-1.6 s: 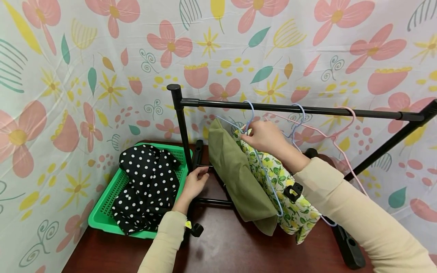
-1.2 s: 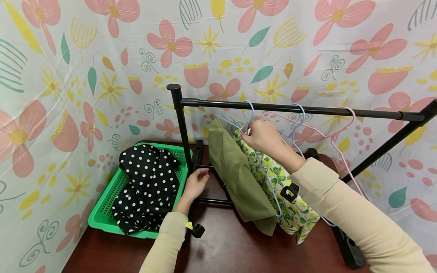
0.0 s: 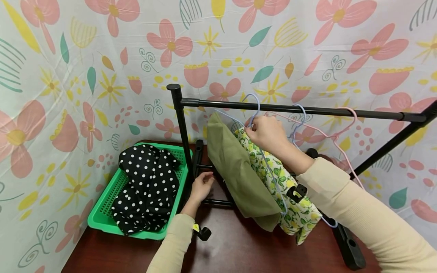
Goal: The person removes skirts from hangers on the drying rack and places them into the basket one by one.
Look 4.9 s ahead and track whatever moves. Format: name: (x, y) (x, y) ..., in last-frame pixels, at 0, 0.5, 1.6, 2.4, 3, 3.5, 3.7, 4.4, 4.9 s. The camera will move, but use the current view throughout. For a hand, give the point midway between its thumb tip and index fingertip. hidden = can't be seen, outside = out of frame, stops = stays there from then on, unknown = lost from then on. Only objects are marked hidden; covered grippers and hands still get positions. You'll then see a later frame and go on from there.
light blue hanger: (248, 130) (248, 131) (251, 127) (251, 124) (250, 122) (250, 123) (251, 123) (257, 124) (260, 125)
left hand: (221, 175) (220, 174) (226, 174) (223, 171) (229, 170) (228, 170) (228, 172) (216, 173) (208, 163)
right hand: (256, 132) (256, 134) (263, 130) (258, 123) (254, 120) (255, 121) (257, 123) (265, 125) (265, 124)

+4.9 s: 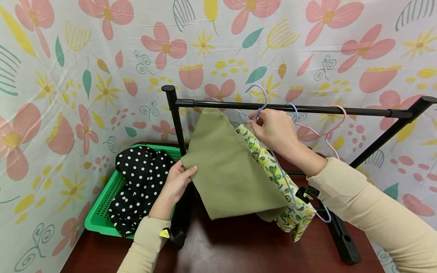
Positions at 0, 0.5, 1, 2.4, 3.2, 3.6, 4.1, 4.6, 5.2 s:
olive green skirt: (229, 170) (223, 165) (216, 160) (203, 153) (199, 156) (190, 156) (160, 154) (126, 178) (121, 177)
light blue hanger: (253, 124) (251, 124) (250, 124) (254, 124) (256, 124) (257, 122) (258, 121) (259, 120) (263, 120)
left hand: (204, 163) (195, 158) (181, 152) (147, 148) (135, 140) (125, 135) (102, 130) (82, 136) (78, 137)
right hand: (258, 123) (256, 124) (256, 126) (257, 121) (262, 124) (264, 124) (264, 123) (268, 123) (269, 120)

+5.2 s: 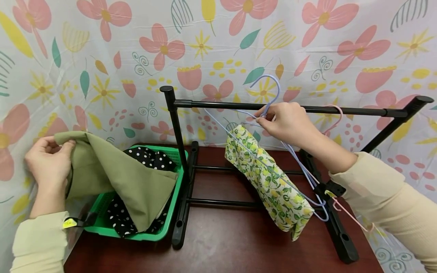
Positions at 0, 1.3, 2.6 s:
olive green skirt: (119, 178) (147, 187) (150, 187)
light blue hanger: (261, 120) (290, 121) (322, 130)
left hand: (76, 138) (137, 166) (162, 194)
right hand: (266, 120) (298, 127) (325, 130)

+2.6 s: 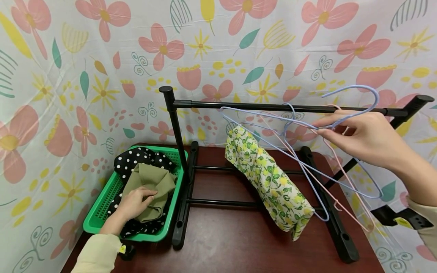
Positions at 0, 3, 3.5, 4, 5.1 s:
light blue hanger: (322, 130) hidden (394, 170) hidden (383, 162)
left hand: (162, 195) (167, 180) stops

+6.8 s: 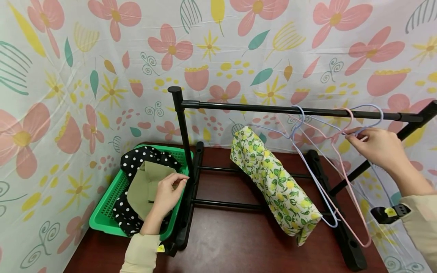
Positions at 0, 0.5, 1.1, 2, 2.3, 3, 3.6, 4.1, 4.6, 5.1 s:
light blue hanger: (347, 136) (341, 140) (339, 143) (345, 140) stops
left hand: (194, 179) (198, 180) (203, 179) (207, 180) (211, 182) (214, 180) (216, 180) (218, 181) (219, 181) (222, 181)
right hand: (358, 140) (352, 143) (348, 147) (364, 145) (353, 145) (321, 140) (303, 138) (296, 143) (294, 141) (294, 139)

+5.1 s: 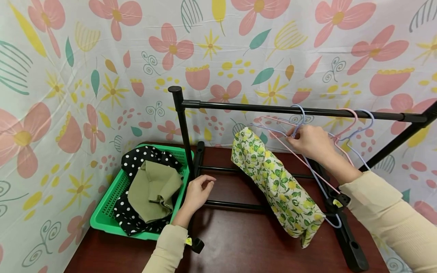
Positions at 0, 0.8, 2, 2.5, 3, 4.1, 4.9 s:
lemon print skirt: (277, 185) (269, 175) (259, 173) (253, 174) (247, 172) (244, 169) (240, 167)
light blue hanger: (290, 138) (285, 131) (270, 129) (265, 129) (259, 128) (264, 127) (266, 129)
left hand: (222, 181) (226, 181) (236, 177) (235, 175) (237, 173) (227, 170) (213, 166)
right hand: (295, 140) (291, 135) (274, 130) (270, 131) (264, 128) (274, 132) (275, 134)

